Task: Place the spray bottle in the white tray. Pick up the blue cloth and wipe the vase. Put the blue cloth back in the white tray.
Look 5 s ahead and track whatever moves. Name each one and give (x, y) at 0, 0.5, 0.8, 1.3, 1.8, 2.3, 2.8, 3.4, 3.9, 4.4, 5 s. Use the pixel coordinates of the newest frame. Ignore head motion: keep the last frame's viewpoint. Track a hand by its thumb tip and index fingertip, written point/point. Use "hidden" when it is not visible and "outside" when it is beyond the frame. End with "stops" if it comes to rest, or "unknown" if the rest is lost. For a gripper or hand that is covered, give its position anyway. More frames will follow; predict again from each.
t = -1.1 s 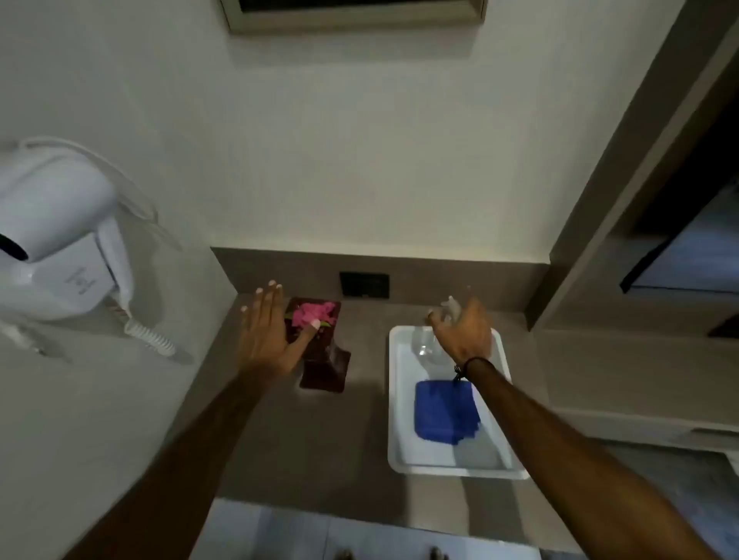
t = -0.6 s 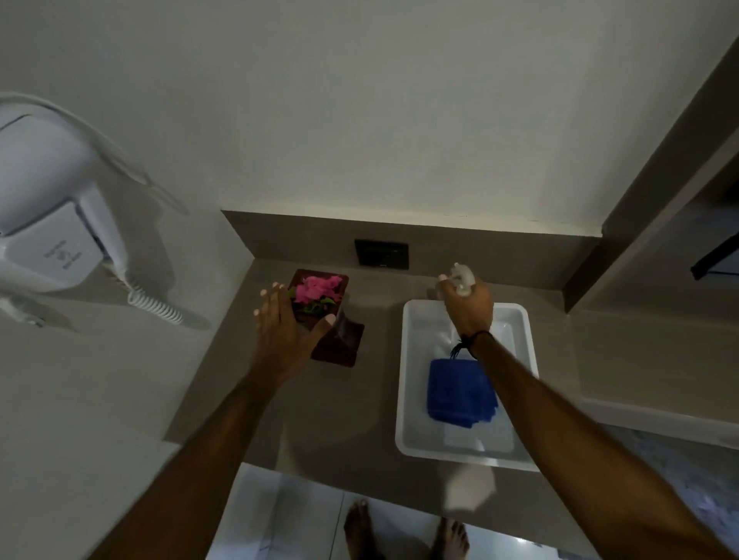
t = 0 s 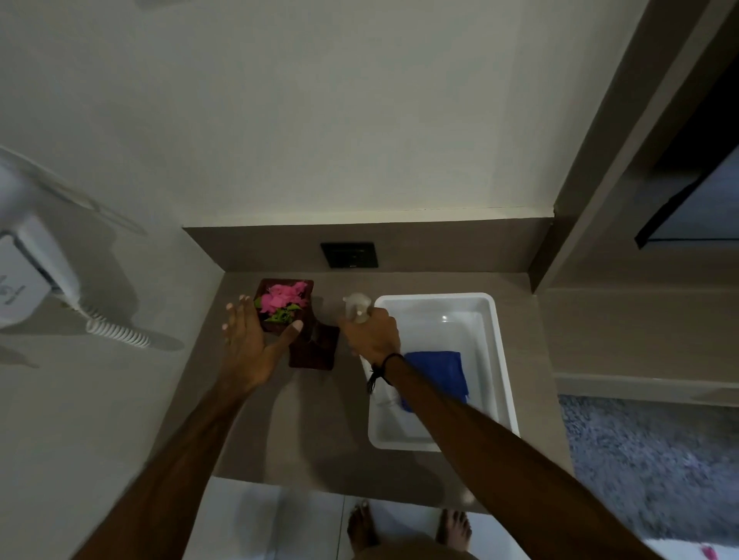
clear spray bottle: (363, 328) (445, 302) (446, 307) stops
blue cloth: (436, 378) (436, 378) (436, 378) (423, 376) (321, 329) (325, 326) (320, 338) (318, 328) (329, 330) (323, 335) (381, 335)
left hand: (297, 323)/(249, 296) (297, 325)/(247, 298) (297, 325)/(248, 297) (297, 326)/(246, 298) (296, 324)/(246, 297) (296, 325)/(250, 295) (296, 325)/(254, 296) (297, 322)/(251, 294) (297, 323)/(249, 295) (296, 323)/(250, 295) (352, 325)/(331, 291)
right hand: (338, 316)/(347, 327) (431, 285)/(430, 292) (420, 328)/(465, 310) (412, 365)/(436, 361) (315, 332)/(328, 318) (327, 346)/(321, 332) (321, 351)/(319, 338) (323, 341)/(319, 324) (332, 353)/(335, 325) (330, 340)/(329, 328) (386, 339)/(382, 324)

